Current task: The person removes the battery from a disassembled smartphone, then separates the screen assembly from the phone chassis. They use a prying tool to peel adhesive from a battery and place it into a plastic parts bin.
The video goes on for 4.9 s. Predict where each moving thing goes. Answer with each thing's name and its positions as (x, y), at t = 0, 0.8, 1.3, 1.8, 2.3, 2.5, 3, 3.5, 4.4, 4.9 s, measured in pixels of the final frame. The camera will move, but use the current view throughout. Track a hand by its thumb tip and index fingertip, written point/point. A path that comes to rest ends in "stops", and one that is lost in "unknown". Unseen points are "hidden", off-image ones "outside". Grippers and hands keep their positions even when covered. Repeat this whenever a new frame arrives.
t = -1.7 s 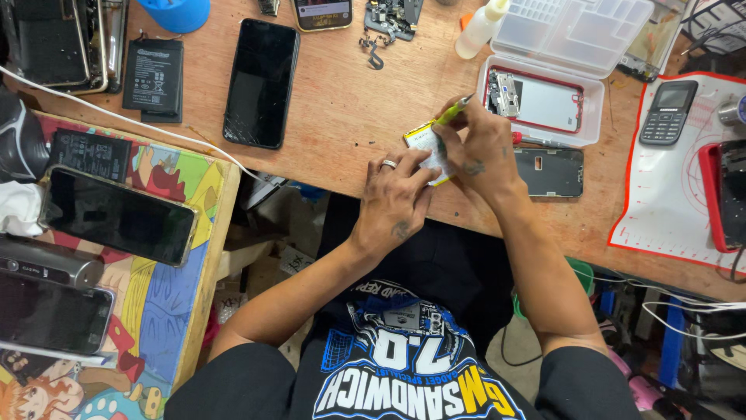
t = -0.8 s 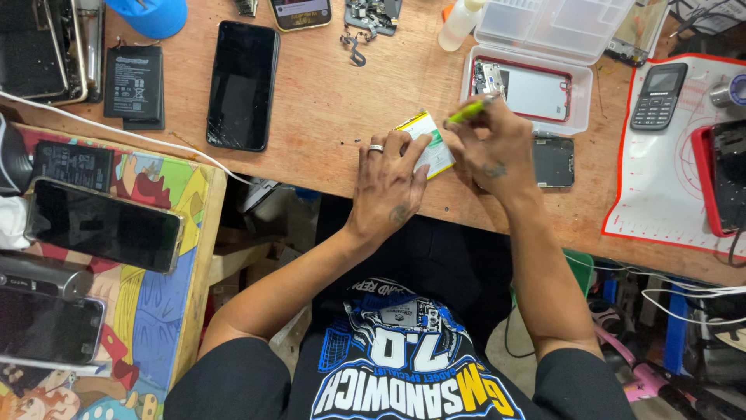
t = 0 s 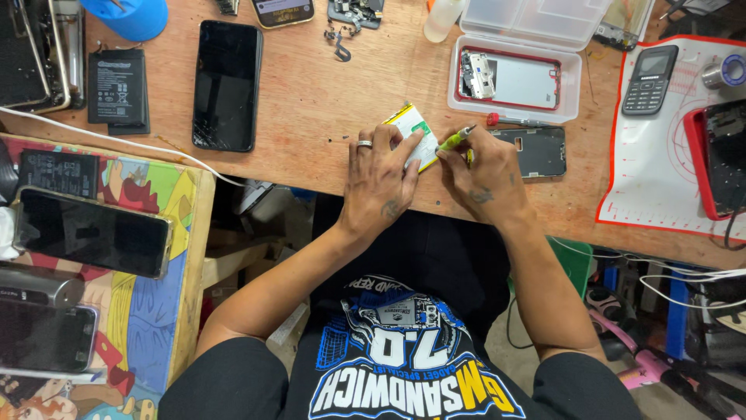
lime-green screwdriver: (455, 140) (458, 141) (502, 136) (494, 130) (487, 126) (478, 128) (454, 106) (455, 113) (436, 96) (398, 106)
left hand: (418, 164)/(419, 132) (428, 174)/(414, 124) (423, 134)/(404, 121) (397, 124)/(393, 138) (409, 134)/(406, 107) (409, 139)/(417, 112) (434, 176)/(436, 150) (431, 175)/(433, 148) (429, 186)/(428, 143) (430, 188)/(427, 151)
right hand: (443, 151)/(450, 140) (445, 154)/(454, 139) (474, 144)/(481, 132) (468, 141)/(476, 124) (458, 143)/(465, 127) (456, 139)/(461, 124) (443, 119)/(451, 106) (442, 120)/(449, 107) (425, 109)/(431, 95) (393, 121)/(396, 107)

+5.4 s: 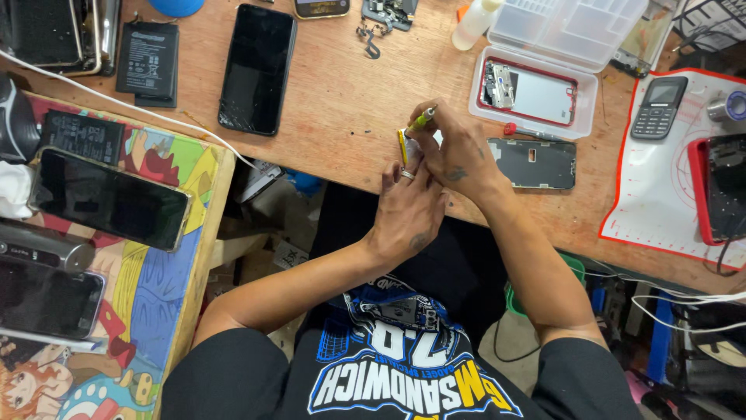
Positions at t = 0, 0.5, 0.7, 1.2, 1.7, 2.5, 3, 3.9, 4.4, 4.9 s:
lime-green screwdriver: (421, 119) (429, 117) (427, 123) (423, 126) (445, 130) (427, 162) (447, 154) (469, 131) (463, 139) (465, 142)
left hand: (442, 198)/(441, 166) (431, 208)/(435, 177) (431, 208)/(432, 177) (428, 209)/(430, 181) (412, 183)/(409, 123) (411, 179)/(412, 127) (411, 179)/(411, 127) (416, 181)/(433, 134) (435, 174)/(433, 136) (433, 173)/(431, 136)
right hand: (413, 134)/(416, 120) (417, 130)/(426, 115) (418, 132)/(422, 119) (415, 138)/(420, 124) (431, 145)/(438, 131) (427, 173)/(427, 156) (440, 164)/(443, 150) (457, 140)/(465, 127) (458, 146)/(460, 135) (460, 155)/(463, 140)

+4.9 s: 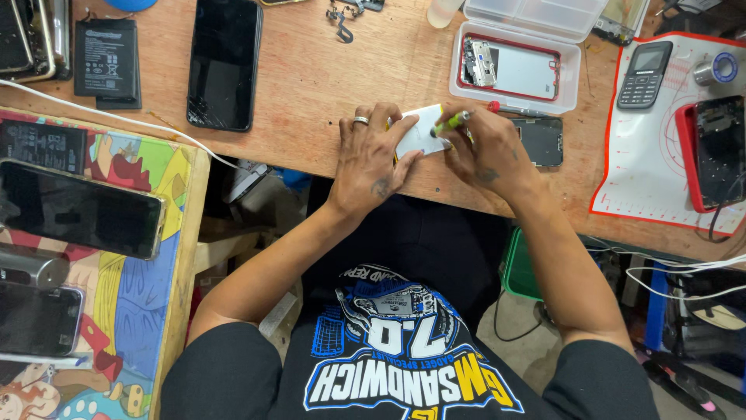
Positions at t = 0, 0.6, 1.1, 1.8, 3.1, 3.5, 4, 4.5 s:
white phone battery with yellow edges: (420, 132) (421, 132) (421, 133) (420, 134) (433, 146) (449, 168) (457, 140) (449, 147)
lime-green screwdriver: (450, 123) (469, 133) (461, 137) (459, 122) (529, 128) (492, 155) (513, 171) (500, 176)
left hand: (420, 157)/(414, 118) (420, 158)/(415, 118) (419, 157)/(416, 118) (413, 154)/(417, 120) (428, 156)/(414, 129) (434, 177)/(431, 172) (448, 154)/(449, 155) (456, 132)/(443, 135)
right hand: (446, 136)/(448, 120) (464, 143)/(464, 129) (452, 143)/(455, 128) (445, 136)/(452, 120) (515, 141)/(512, 127) (479, 160)/(465, 154) (488, 159)/(477, 172) (468, 170)/(462, 184)

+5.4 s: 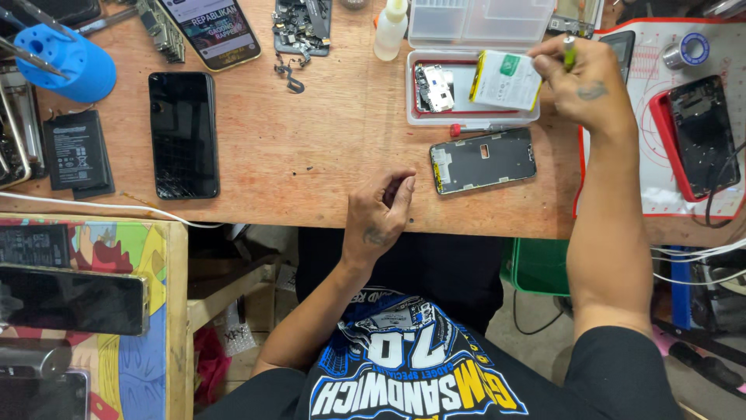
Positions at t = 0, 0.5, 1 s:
white phone battery with yellow edges: (506, 79) (489, 87) (483, 86)
lime-green screwdriver: (569, 54) (531, 63) (558, 99)
left hand: (412, 179)/(413, 172) (413, 178)/(412, 172) (454, 199)/(445, 132)
right hand: (538, 59)/(531, 56) (510, 66)/(519, 58) (522, 102)/(530, 88)

